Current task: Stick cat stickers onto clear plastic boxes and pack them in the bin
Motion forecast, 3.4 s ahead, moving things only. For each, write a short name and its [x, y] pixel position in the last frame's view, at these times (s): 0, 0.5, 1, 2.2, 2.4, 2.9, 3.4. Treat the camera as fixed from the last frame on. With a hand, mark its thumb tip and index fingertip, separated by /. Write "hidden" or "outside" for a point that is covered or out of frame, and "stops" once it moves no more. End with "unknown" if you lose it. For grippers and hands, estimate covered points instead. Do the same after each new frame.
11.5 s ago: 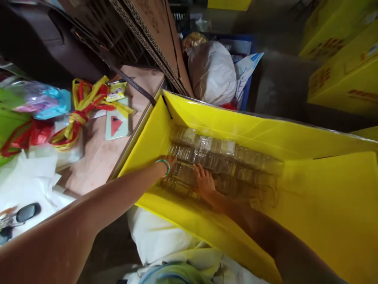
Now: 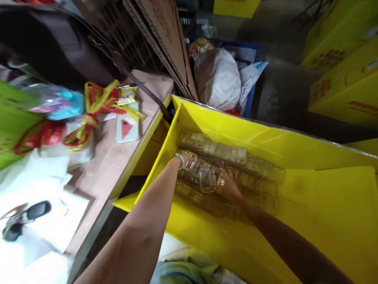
row of clear plastic boxes: [204, 172] [118, 270] hidden hidden hidden hidden hidden

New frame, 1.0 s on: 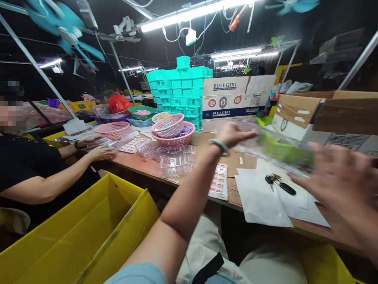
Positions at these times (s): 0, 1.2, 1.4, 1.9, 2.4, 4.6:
row of clear plastic boxes: [278, 148] [161, 145] [162, 147] [155, 146] [168, 148] hidden
left hand: [261, 136]/[238, 140] [138, 141]/[135, 142] [138, 148]/[134, 147] [135, 142]/[136, 142] [135, 140]/[137, 140] outside

